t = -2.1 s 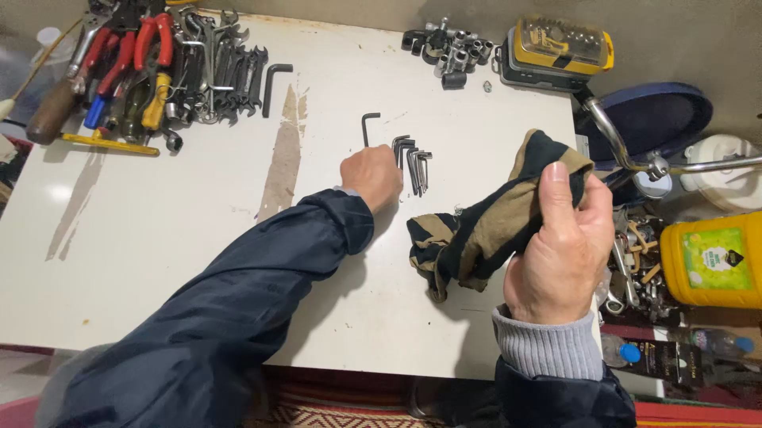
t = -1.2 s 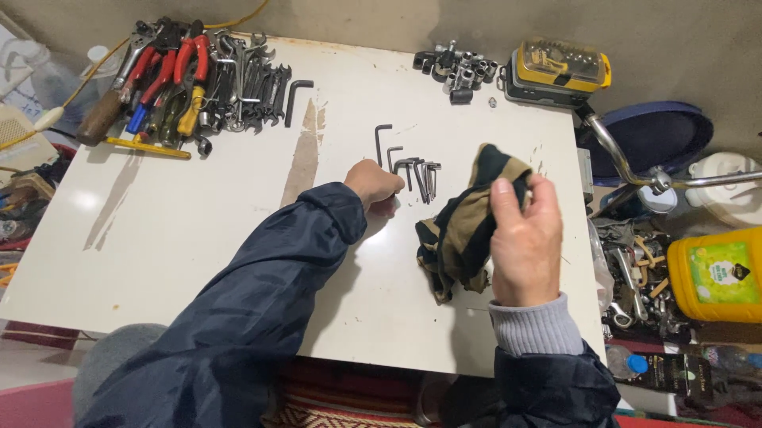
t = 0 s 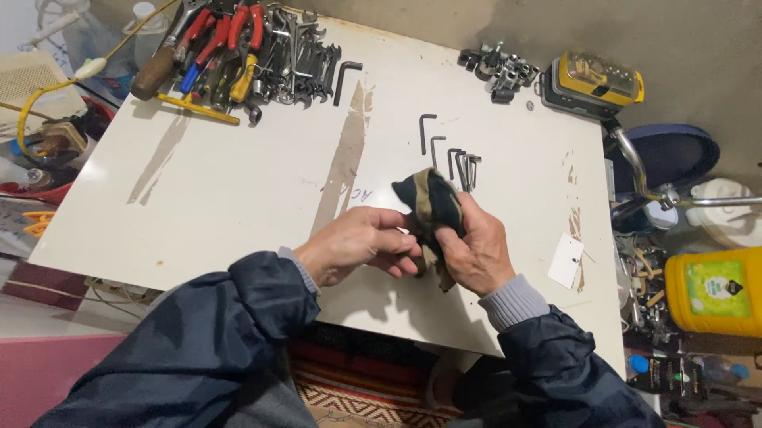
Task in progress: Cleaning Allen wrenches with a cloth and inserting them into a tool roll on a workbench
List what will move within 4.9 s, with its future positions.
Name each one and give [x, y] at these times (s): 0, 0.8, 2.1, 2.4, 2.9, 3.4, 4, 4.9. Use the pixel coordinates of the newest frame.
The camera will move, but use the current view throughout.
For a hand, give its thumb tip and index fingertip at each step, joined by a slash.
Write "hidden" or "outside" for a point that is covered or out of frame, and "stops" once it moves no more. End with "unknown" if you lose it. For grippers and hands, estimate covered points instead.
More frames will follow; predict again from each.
black and khaki striped cloth: [431, 212] [420, 210] [431, 226] [454, 225] [438, 244] [435, 231] [434, 221] [435, 231]
large black Allen wrench: hidden hidden hidden [428, 215] [417, 226] [406, 237] [407, 244] [407, 245]
left hand: [411, 239]/[416, 235] [412, 238]/[418, 237] [413, 238]/[424, 228] [415, 222]/[425, 220] [416, 227]/[424, 233] [415, 224]/[423, 229] [415, 223]/[420, 242] [416, 225]/[421, 240]
right hand: [438, 230]/[434, 210] [413, 231]/[413, 227] [438, 201]/[444, 202] [478, 180]/[478, 182] [443, 213]/[442, 197] [437, 214]/[434, 184] [439, 214]/[429, 198] [434, 215]/[436, 191]

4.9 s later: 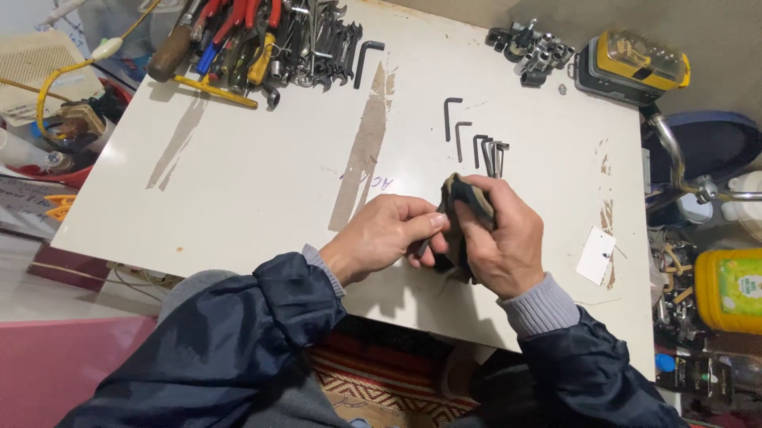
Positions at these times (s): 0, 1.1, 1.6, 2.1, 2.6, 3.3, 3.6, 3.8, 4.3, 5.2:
black and khaki striped cloth: [458, 224] [467, 254] [458, 233] [471, 241] [573, 223] [575, 213] [487, 233] [455, 242] [461, 234] [436, 229]
large black Allen wrench: [429, 238] [442, 208] [447, 205] [453, 203] [576, 181] [580, 167] [474, 199] [462, 200] [431, 202] [415, 211]
left hand: [438, 217]/[443, 233] [427, 214]/[441, 223] [438, 221]/[439, 244] [439, 204]/[442, 226] [365, 131]/[396, 199] [377, 180]/[398, 183] [379, 166]/[389, 206] [431, 223]/[426, 226] [411, 222]/[422, 226] [407, 227]/[414, 222]
right hand: [458, 207]/[461, 181] [480, 194]/[476, 188] [450, 202]/[454, 194] [469, 195]/[476, 189] [630, 164]/[620, 158] [637, 150]/[625, 147] [515, 164]/[518, 170] [460, 180]/[465, 189] [485, 168]/[489, 174] [438, 205]/[434, 189]

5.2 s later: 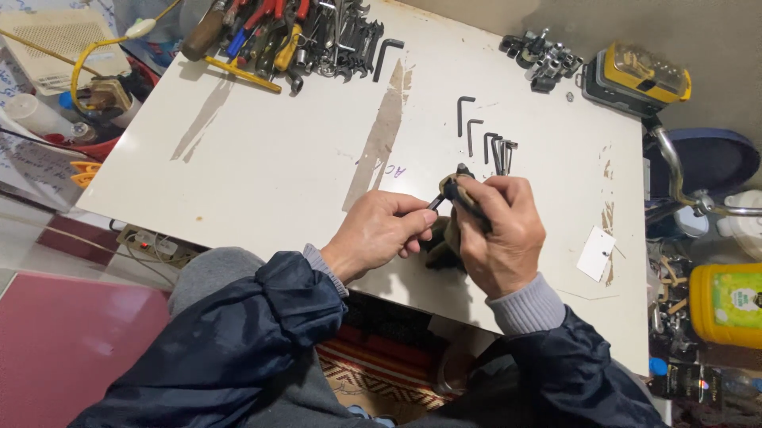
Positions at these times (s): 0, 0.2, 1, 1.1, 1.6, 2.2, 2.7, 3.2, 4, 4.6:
black and khaki striped cloth: [456, 221] [443, 230] [472, 232] [467, 231] [450, 236] [471, 231] [468, 239] [467, 243] [475, 233] [478, 235]
large black Allen wrench: [436, 203] [448, 194] [449, 201] [448, 202] [454, 186] [455, 208] [454, 222] [455, 228] [453, 222] [455, 220]
left hand: [428, 217]/[433, 214] [428, 219]/[430, 213] [431, 218]/[443, 222] [433, 217]/[447, 220] [431, 212]/[441, 233] [440, 215]/[445, 231] [442, 222]/[448, 241] [443, 230]/[443, 247] [440, 224]/[442, 238] [442, 224]/[448, 235]
right hand: [459, 198]/[458, 182] [445, 210]/[441, 198] [480, 199]/[481, 182] [467, 206]/[470, 190] [453, 213]/[455, 199] [481, 192]/[487, 175] [472, 197]/[477, 182] [471, 198]/[475, 184] [493, 176]/[494, 169] [493, 187]/[497, 173]

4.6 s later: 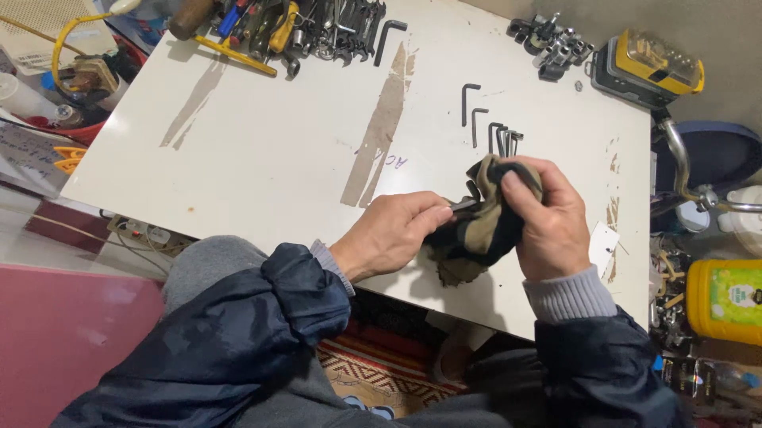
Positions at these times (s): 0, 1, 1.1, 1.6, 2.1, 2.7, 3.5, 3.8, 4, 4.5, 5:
black and khaki striped cloth: [483, 222] [477, 232] [483, 226] [479, 229] [481, 237] [480, 242] [482, 242] [458, 244] [470, 244] [473, 239] [456, 244]
large black Allen wrench: [460, 207] [442, 180] [444, 182] [444, 182] [465, 202] [463, 197] [464, 201] [471, 183] [461, 203] [460, 202] [466, 178]
left hand: [445, 210]/[451, 222] [431, 174]/[440, 201] [434, 178]/[444, 205] [435, 176]/[442, 205] [452, 197]/[449, 227] [450, 196]/[451, 226] [449, 216]/[467, 218] [446, 215]/[458, 223] [448, 217]/[467, 215] [448, 221]/[464, 209] [448, 224]/[454, 204]
right hand: [501, 172]/[504, 157] [487, 190]/[498, 168] [506, 180]/[516, 161] [499, 191]/[507, 170] [503, 176]/[496, 166] [502, 190]/[502, 180] [499, 181]/[510, 181] [460, 211]/[459, 189] [478, 185]/[483, 167] [483, 175]/[488, 161] [464, 193]/[465, 185]

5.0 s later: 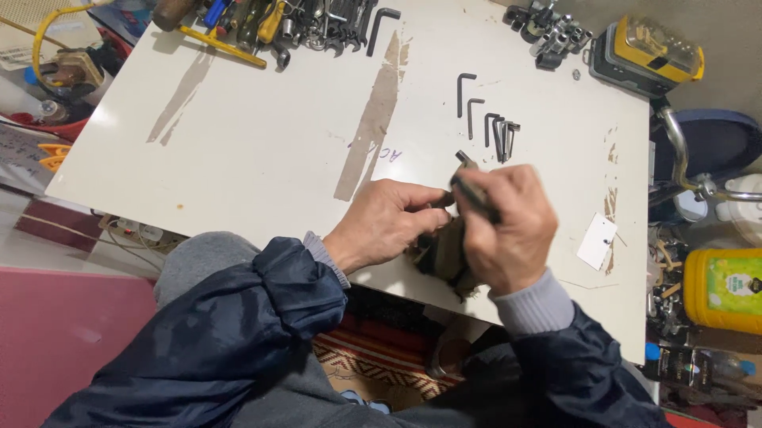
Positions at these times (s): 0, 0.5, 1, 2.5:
black and khaki striped cloth: [452, 238] [445, 239] [454, 241] [480, 234]
large black Allen wrench: [462, 170] [467, 172] [470, 169] [461, 190]
right hand: [460, 186]/[461, 177] [447, 198]/[451, 185] [461, 185]/[468, 173] [481, 184]/[487, 155]

